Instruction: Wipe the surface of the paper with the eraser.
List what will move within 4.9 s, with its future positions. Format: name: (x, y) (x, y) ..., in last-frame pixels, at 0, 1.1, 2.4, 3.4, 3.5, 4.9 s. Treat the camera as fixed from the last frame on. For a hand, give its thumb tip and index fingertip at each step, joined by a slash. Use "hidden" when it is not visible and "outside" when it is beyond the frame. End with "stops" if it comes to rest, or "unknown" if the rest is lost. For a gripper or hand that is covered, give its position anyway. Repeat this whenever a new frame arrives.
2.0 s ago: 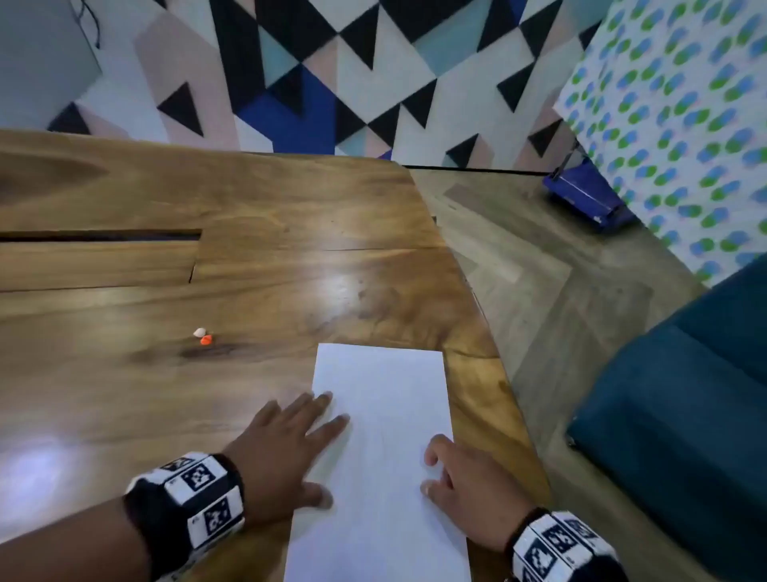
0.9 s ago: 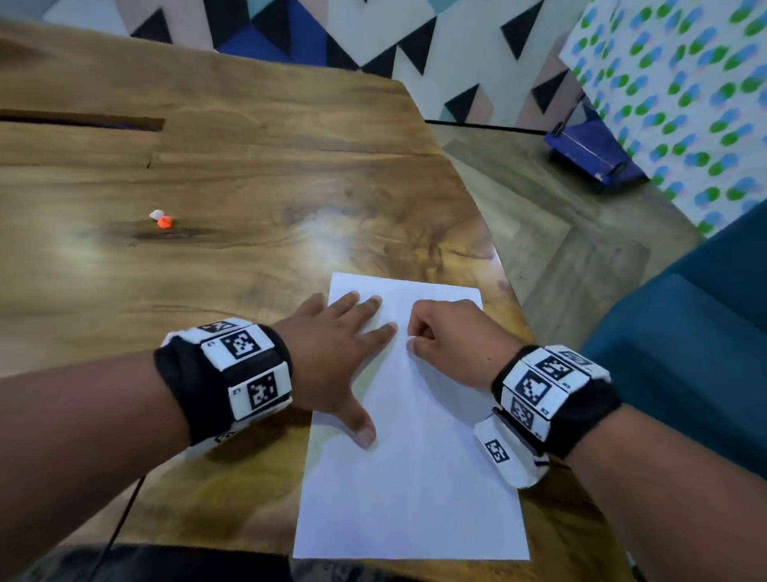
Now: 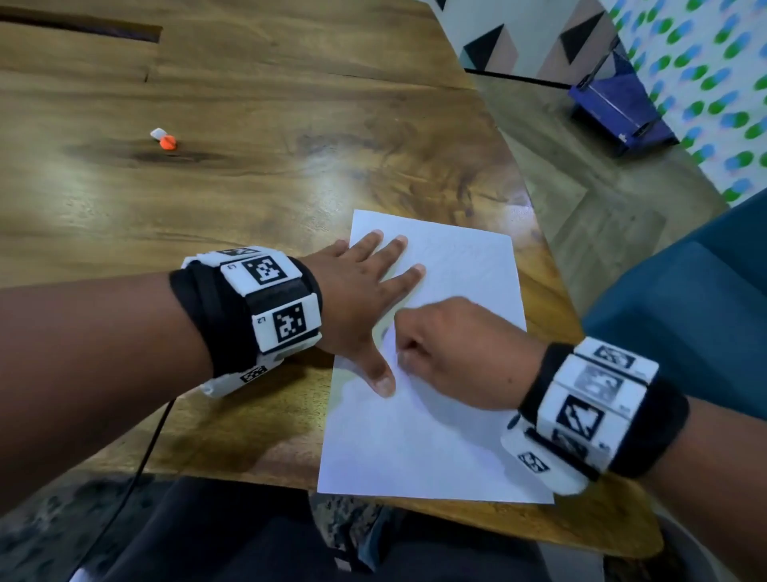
white paper sheet: (434, 354) (435, 352) (441, 336) stops
left hand: (391, 390)/(418, 263) (392, 391)/(432, 268) (382, 409)/(423, 284) (384, 409)/(421, 286) (386, 411)/(423, 294) (360, 438)/(428, 309)
right hand: (406, 345)/(415, 350) (443, 309)/(449, 314) (415, 349)/(424, 354) (441, 332)/(447, 335) (454, 314)/(459, 318) (418, 394)/(418, 399)

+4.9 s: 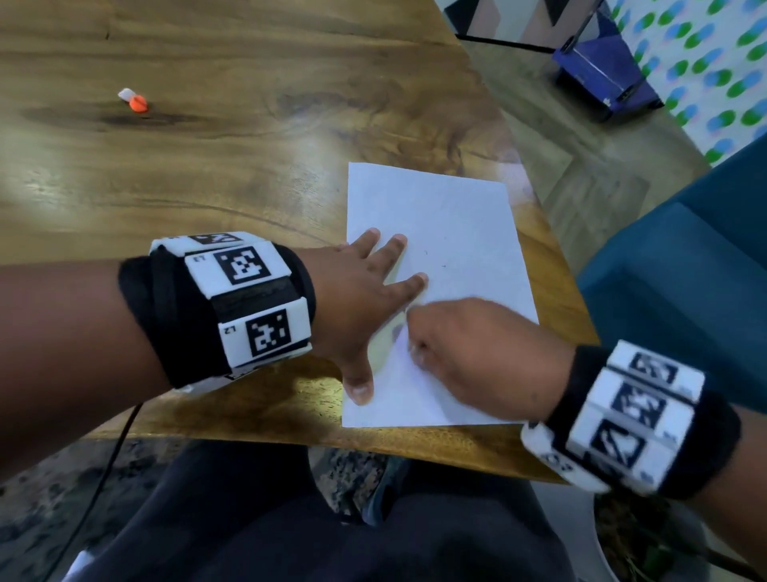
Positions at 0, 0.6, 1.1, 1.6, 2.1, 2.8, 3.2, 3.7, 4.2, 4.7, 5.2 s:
small white eraser: hidden hidden hidden hidden (479, 321) (450, 390) hidden hidden hidden (522, 339) (512, 335)
left hand: (361, 395)/(423, 267) (363, 396)/(437, 282) (362, 398)/(435, 284) (367, 398)/(435, 280) (386, 413)/(455, 295) (387, 414)/(456, 294) (385, 415)/(462, 298) (411, 412)/(470, 312) (411, 401)/(486, 314) (446, 398)/(501, 312) (444, 399)/(500, 316)
right hand: (417, 348)/(417, 352) (416, 376)/(429, 381) (424, 367)/(438, 370) (457, 323)/(469, 330) (479, 313)/(487, 319) (452, 385)/(462, 388) (490, 329)/(498, 337) (495, 326)/(504, 334) (509, 326)/(517, 333) (523, 333)/(528, 340) (512, 328)/(519, 334)

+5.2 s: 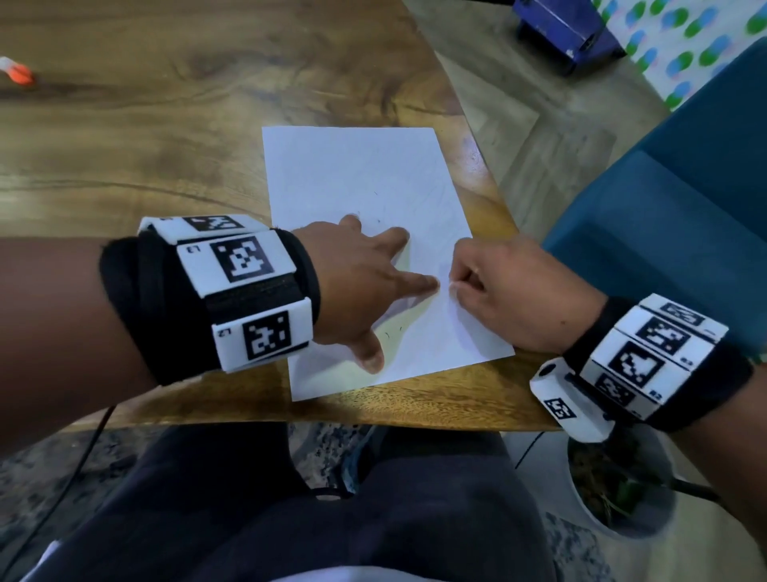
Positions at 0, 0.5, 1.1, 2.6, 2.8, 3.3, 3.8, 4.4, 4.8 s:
small white eraser: (453, 289) (459, 305) (457, 339) (469, 350) (486, 336) (476, 324) (467, 315) hidden hidden
left hand: (386, 360)/(440, 271) (391, 360)/(455, 276) (408, 354)/(463, 280) (396, 348)/(482, 300) (393, 333)/(483, 306) (428, 367)/(466, 326) (431, 359)/(445, 227) stops
right hand: (452, 282)/(459, 288) (459, 294)/(467, 302) (455, 331)/(462, 339) (466, 345)/(474, 349) (485, 331)/(491, 337) (472, 318)/(478, 322) (463, 306)/(474, 315) (455, 304)/(464, 309) (447, 312)/(456, 317)

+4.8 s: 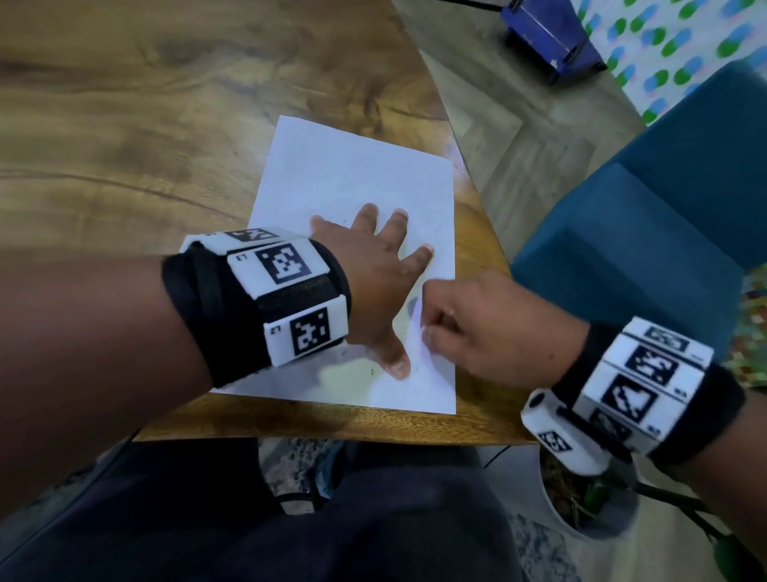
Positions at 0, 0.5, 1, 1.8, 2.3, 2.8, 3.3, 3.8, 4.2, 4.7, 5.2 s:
white paper sheet: (351, 266) (351, 268) (352, 268) (357, 281) stops
small white eraser: hidden hidden hidden hidden hidden hidden hidden hidden (393, 312) (395, 318) (377, 366)
left hand: (405, 369)/(429, 237) (409, 370)/(425, 237) (408, 372)/(418, 231) (433, 316)/(400, 273) (376, 357)/(410, 252) (376, 358)/(411, 246) (375, 359)/(395, 232) (376, 358)/(387, 224) (376, 358)/(387, 223) (374, 358)/(385, 223) (308, 274)/(339, 215)
right hand: (425, 324)/(434, 330) (416, 313)/(423, 316) (417, 286)/(427, 289) (452, 244)/(456, 249) (412, 309)/(422, 313) (413, 319)/(422, 324) (402, 297)/(415, 301) (390, 291)/(403, 293) (391, 309)/(400, 307) (392, 314)/(404, 315) (373, 357)/(375, 366)

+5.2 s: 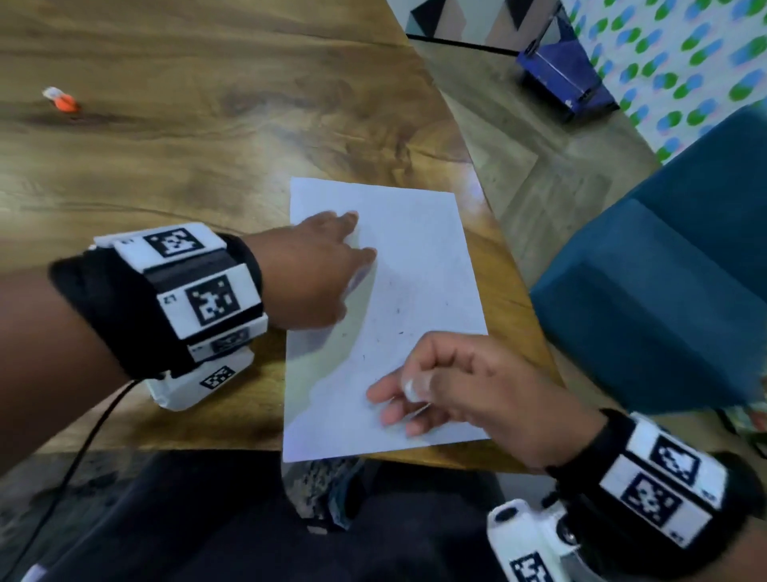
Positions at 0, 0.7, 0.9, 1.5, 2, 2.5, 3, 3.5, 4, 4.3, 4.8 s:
small white eraser: (411, 389) (386, 318) (477, 249) (400, 276) (403, 259) hidden hidden hidden hidden hidden (407, 303)
left hand: (344, 301)/(372, 248) (340, 315)/(374, 250) (343, 318)/(365, 268) (369, 371)/(388, 250) (369, 370)/(387, 248) (370, 371)/(399, 254) (369, 372)/(399, 254) (368, 371)/(401, 254) (366, 371)/(399, 255) (366, 369)/(400, 252) (379, 348)/(398, 245)
right hand: (407, 380)/(409, 389) (383, 321)/(385, 318) (477, 245)/(474, 241) (399, 269)/(408, 274) (404, 254)/(407, 260) (414, 259)/(417, 265) (426, 261)/(429, 266) (426, 264)/(429, 269) (428, 277)/(431, 282) (416, 331)/(420, 335) (412, 296)/(411, 298)

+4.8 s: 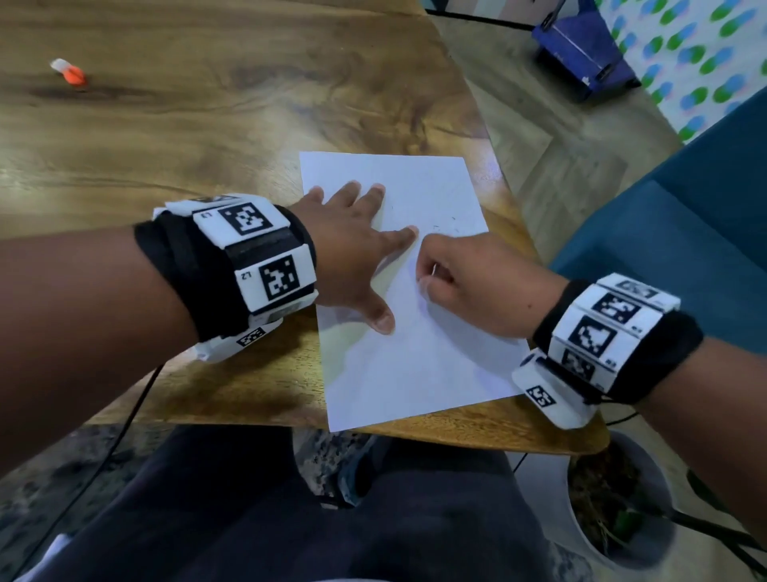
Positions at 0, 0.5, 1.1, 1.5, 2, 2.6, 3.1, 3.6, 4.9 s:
white paper sheet: (405, 278) (404, 278) (406, 274) (406, 274) (406, 273) (404, 277) (410, 278) (441, 290) (443, 283)
small white eraser: (423, 282) hidden hidden hidden hidden hidden (402, 331) (437, 300) hidden
left hand: (394, 327)/(414, 223) (378, 372)/(410, 252) (376, 372)/(411, 252) (377, 373)/(421, 259) (376, 375)/(421, 259) (375, 376)/(398, 251) (352, 370)/(354, 233) (367, 369)/(379, 235) (366, 373)/(377, 239)
right hand: (428, 274)/(427, 277) (403, 318)/(415, 320) (384, 344)/(397, 345) (417, 339)/(430, 343) (432, 345)/(443, 349) (377, 335)/(392, 333) (400, 319)/(416, 322) (439, 293)/(451, 298) (358, 345)/(368, 341)

